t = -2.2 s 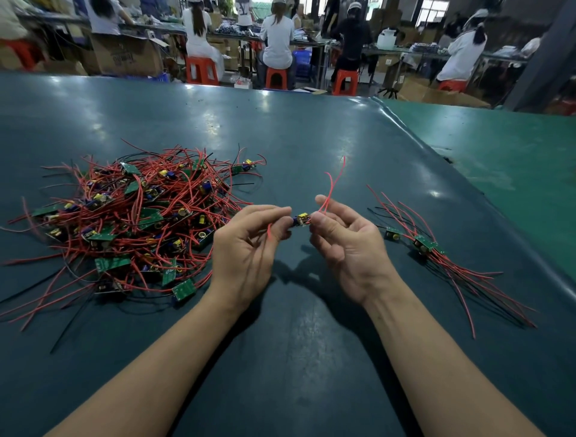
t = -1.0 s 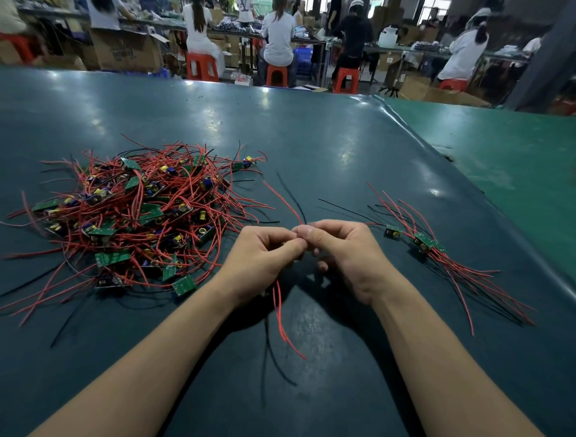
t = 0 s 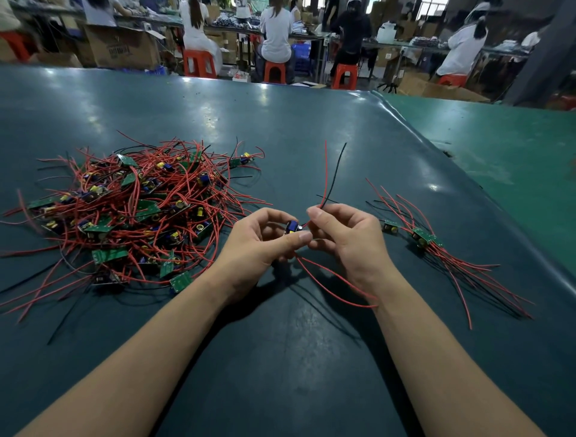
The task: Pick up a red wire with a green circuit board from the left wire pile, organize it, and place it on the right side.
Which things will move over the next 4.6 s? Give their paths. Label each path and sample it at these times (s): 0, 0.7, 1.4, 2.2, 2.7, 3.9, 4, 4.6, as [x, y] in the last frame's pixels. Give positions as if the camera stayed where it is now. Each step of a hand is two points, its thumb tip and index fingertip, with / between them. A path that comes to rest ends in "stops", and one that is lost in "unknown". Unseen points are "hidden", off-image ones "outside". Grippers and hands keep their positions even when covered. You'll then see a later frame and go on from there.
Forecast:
green circuit board with red wires: [293, 228] [293, 247] [294, 240] [280, 234] [290, 209] [298, 212] [300, 214] [295, 214]
left hand: [310, 238]/[297, 223] [304, 236]/[300, 239] [302, 232]/[303, 229] [300, 223]/[300, 225] [291, 225]/[284, 206] [303, 227]/[294, 209] [303, 228]/[297, 209] [297, 229]/[289, 211]
right hand: [309, 212]/[310, 215] [331, 198]/[328, 202] [307, 213]/[302, 221] [348, 198]/[349, 205] [302, 211]/[292, 204] [360, 191]/[359, 198] [370, 191]/[369, 197] [308, 203]/[297, 212]

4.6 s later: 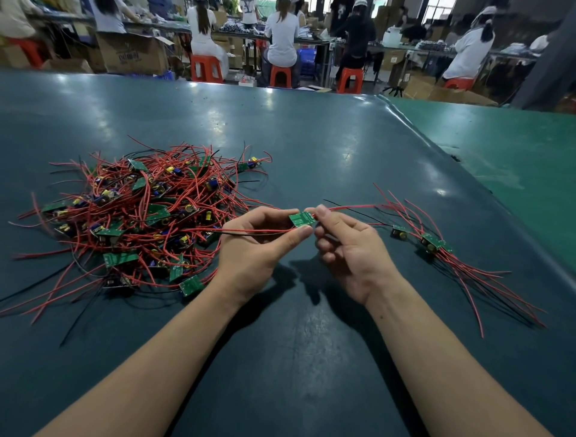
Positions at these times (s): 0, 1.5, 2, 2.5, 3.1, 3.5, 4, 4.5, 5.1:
green circuit board with red wires: [303, 219] hidden [401, 234] stops
green circuit board with red wires: hidden hidden hidden hidden [279, 203] [295, 219] [299, 219] [303, 222] [300, 225]
left hand: [305, 234]/[297, 216] [292, 223]/[283, 236] [210, 220]/[198, 180] [198, 232]/[188, 197] [280, 202]/[267, 176] [301, 226]/[300, 212] [303, 229]/[300, 206] [305, 233]/[301, 214] [304, 233]/[301, 220]
right hand: [316, 208]/[305, 216] [402, 203]/[375, 217] [371, 201]/[353, 213] [363, 199]/[347, 214] [305, 219]/[298, 224] [308, 215]/[302, 216] [305, 215]/[300, 218] [316, 208]/[318, 219] [370, 194]/[371, 207]

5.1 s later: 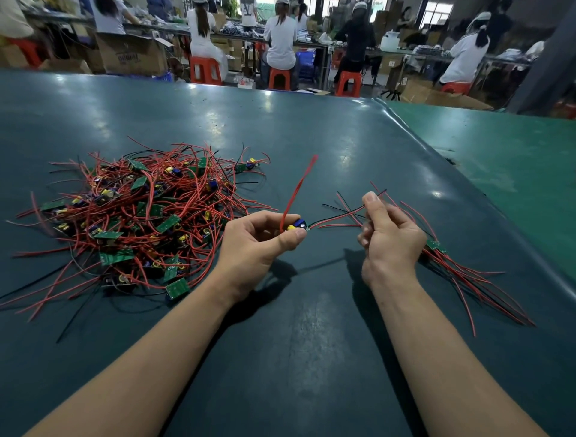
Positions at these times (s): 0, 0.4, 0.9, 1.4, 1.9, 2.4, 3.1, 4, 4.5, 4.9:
green circuit board with red wires: [297, 225] [297, 225] [302, 228] [303, 231] [286, 216] [297, 227] [283, 220] [297, 252] [298, 262] [298, 266]
left hand: [301, 233]/[298, 221] [300, 232]/[298, 222] [304, 235]/[302, 224] [305, 239]/[304, 228] [290, 223]/[289, 214] [301, 234]/[298, 221] [269, 199]/[279, 212] [308, 225]/[316, 254] [306, 241]/[307, 267] [311, 246]/[310, 272]
right hand: [365, 196]/[367, 208] [321, 208]/[318, 212] [351, 197]/[351, 196] [365, 201]/[368, 187] [399, 191]/[371, 198] [361, 198]/[352, 203] [377, 191]/[371, 192] [302, 220]/[298, 229] [343, 204]/[332, 219] [344, 214]/[331, 202]

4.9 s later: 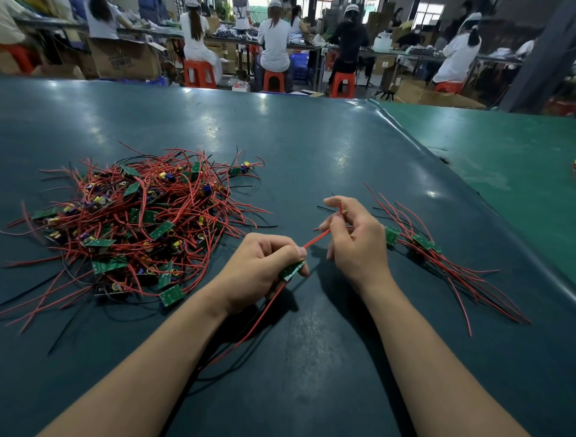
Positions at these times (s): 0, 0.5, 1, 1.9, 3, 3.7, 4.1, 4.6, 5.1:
green circuit board with red wires: [293, 269] [294, 266] [287, 262] [421, 243] stops
green circuit board with red wires: hidden hidden hidden hidden [317, 263] [272, 212] [288, 244] [291, 259] [296, 270]
left hand: [306, 249]/[305, 275] [301, 243]/[306, 268] [300, 237]/[305, 260] [228, 212]/[214, 190] [317, 249]/[321, 238] [262, 202]/[265, 208] [294, 222]/[297, 235] [297, 239]/[297, 252] [304, 249]/[302, 264]
right hand: [339, 216]/[326, 204] [303, 222]/[288, 236] [372, 198]/[347, 206] [343, 205]/[332, 221] [288, 250]/[277, 224] [293, 237]/[288, 220] [300, 220]/[290, 232] [303, 222]/[298, 228] [333, 215]/[328, 199]

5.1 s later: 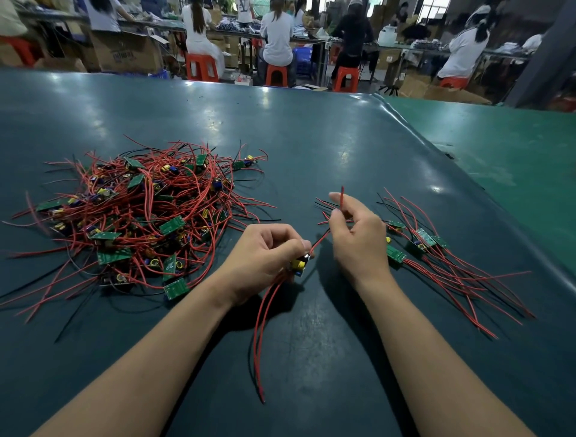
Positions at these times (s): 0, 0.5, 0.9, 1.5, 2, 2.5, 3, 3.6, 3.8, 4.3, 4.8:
green circuit board with red wires: [300, 263] [296, 243] [298, 260] [285, 222] [292, 216] [288, 219] [292, 218] [280, 209] [298, 218] [344, 196] [377, 220]
left hand: [308, 243]/[306, 257] [299, 224]/[304, 235] [306, 239]/[304, 251] [279, 203]/[292, 216] [294, 227]/[287, 212] [295, 230]/[287, 214] [300, 230]/[290, 210] [290, 220]/[280, 200] [291, 221]/[286, 216] [291, 207]/[284, 231] [213, 219]/[189, 208]
right hand: [337, 209]/[332, 193] [333, 196]/[322, 212] [325, 209]/[318, 217] [332, 204]/[323, 207] [310, 207]/[305, 217] [307, 210]/[304, 218] [366, 191]/[357, 199] [392, 181]/[347, 202] [283, 236]/[292, 222] [349, 193]/[347, 219] [363, 193]/[337, 214]

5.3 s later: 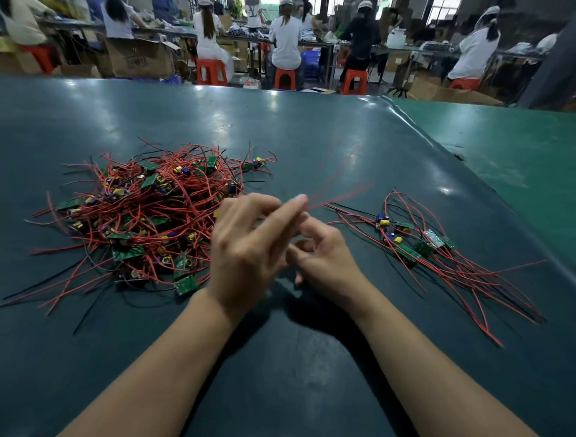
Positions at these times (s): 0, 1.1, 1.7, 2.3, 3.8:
green circuit board with red wires: [292, 221] [301, 214] [304, 215] [295, 206] [296, 205]
left hand: [292, 208]/[295, 189] [274, 204]/[266, 201] [296, 212]/[299, 210] [293, 208]/[295, 206] [295, 208]/[295, 213]
right hand: [278, 242]/[275, 223] [314, 207]/[308, 220] [310, 222]/[309, 209] [301, 214]/[297, 212] [388, 191]/[378, 196]

